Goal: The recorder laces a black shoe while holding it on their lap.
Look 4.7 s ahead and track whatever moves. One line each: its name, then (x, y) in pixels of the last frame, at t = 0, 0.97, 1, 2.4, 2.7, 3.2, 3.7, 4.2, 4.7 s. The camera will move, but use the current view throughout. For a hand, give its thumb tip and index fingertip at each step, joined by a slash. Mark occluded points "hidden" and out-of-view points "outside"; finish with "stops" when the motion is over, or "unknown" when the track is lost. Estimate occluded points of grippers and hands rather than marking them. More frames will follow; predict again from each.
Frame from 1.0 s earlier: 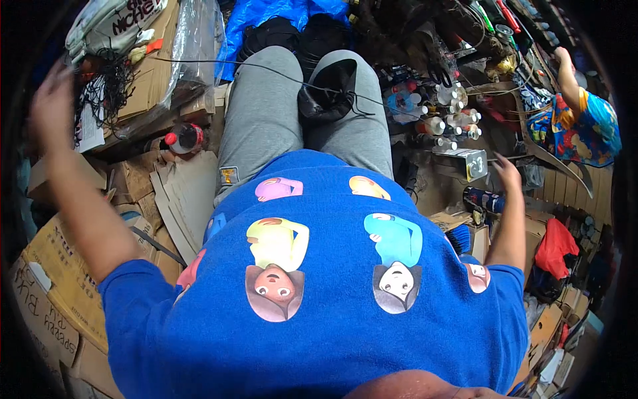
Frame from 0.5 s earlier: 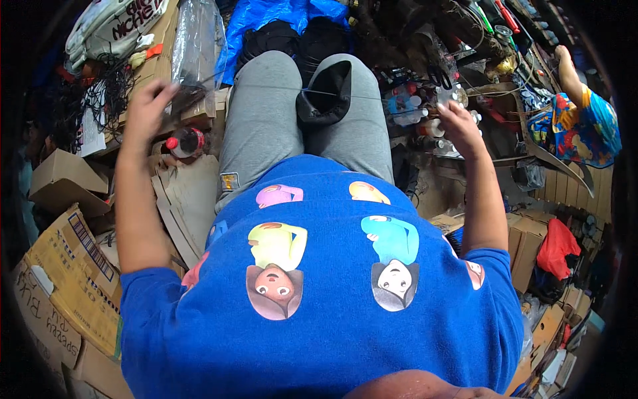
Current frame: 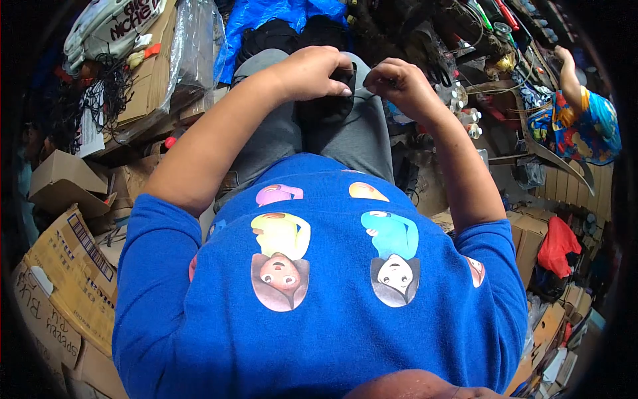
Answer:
black shoe: (329, 102) (332, 101) (332, 102) (330, 95) (330, 95) (345, 96) (330, 96) (327, 93) (334, 95)
left hand: (343, 92)/(347, 73) (340, 100)/(357, 98) (340, 100)/(357, 98) (294, 16)/(289, 49) (251, 28)/(259, 47) (329, 118)/(335, 99) (347, 85)/(355, 71) (350, 86)/(351, 80) (344, 88)/(359, 86)
right hand: (375, 88)/(370, 82) (372, 111)/(360, 103) (373, 110)/(359, 102) (408, 70)/(405, 93) (409, 95)/(398, 101) (356, 88)/(366, 87) (348, 99)/(353, 107) (417, 110)/(415, 126) (382, 107)/(371, 98)

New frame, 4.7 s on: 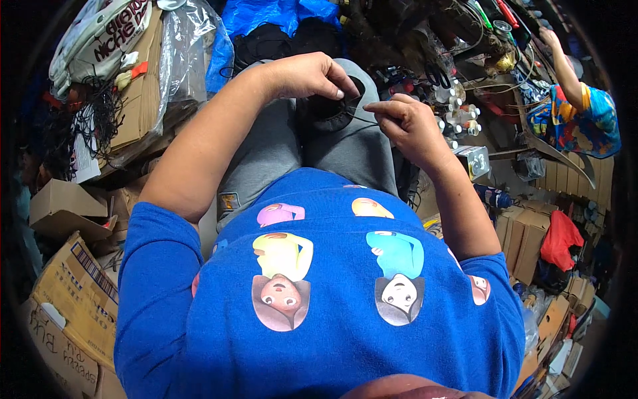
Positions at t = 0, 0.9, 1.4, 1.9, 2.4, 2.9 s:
black shoelace: (361, 118) (354, 112) (357, 110) (353, 106) (348, 107) (346, 107)
left hand: (342, 100)/(357, 96) (340, 101)/(355, 98) (350, 104)/(363, 99) (342, 102)/(359, 93) (321, 86)/(342, 71) (314, 110)/(326, 100)
right hand: (383, 118)/(371, 109) (377, 124)/(365, 111) (376, 117)/(365, 108) (371, 113)/(361, 105) (362, 113)/(358, 103) (372, 129)/(357, 111)

